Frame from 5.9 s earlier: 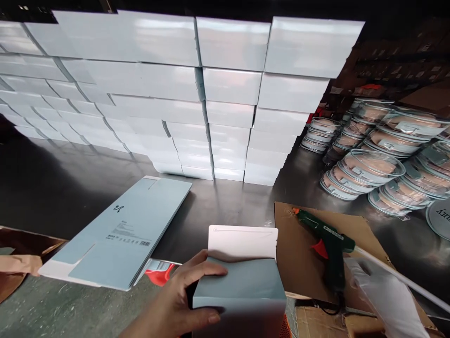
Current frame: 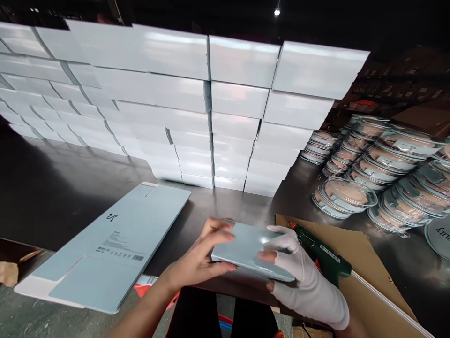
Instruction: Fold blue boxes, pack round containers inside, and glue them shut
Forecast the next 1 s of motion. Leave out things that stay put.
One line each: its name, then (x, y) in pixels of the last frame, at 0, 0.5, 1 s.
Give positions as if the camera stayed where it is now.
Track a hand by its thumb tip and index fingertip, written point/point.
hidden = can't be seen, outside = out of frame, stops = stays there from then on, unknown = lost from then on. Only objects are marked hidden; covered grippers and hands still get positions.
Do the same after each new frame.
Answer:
light blue cardboard box: (252, 252) (254, 251) (316, 190)
left hand: (235, 266)/(237, 244) (213, 235)/(217, 220) (230, 254)/(232, 250)
right hand: (272, 276)/(261, 255) (298, 293)/(309, 242) (319, 209)/(326, 198)

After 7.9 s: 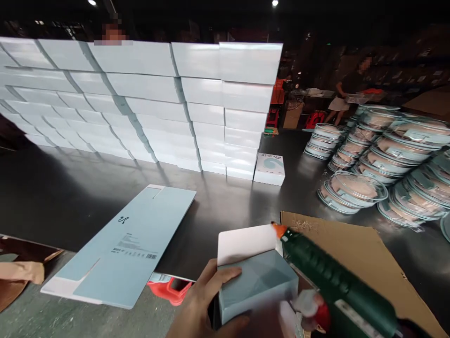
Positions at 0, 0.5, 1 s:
light blue cardboard box: (255, 280) (249, 286) (245, 299)
left hand: (233, 316)/(239, 272) (240, 321)/(245, 276) (216, 323)/(222, 278)

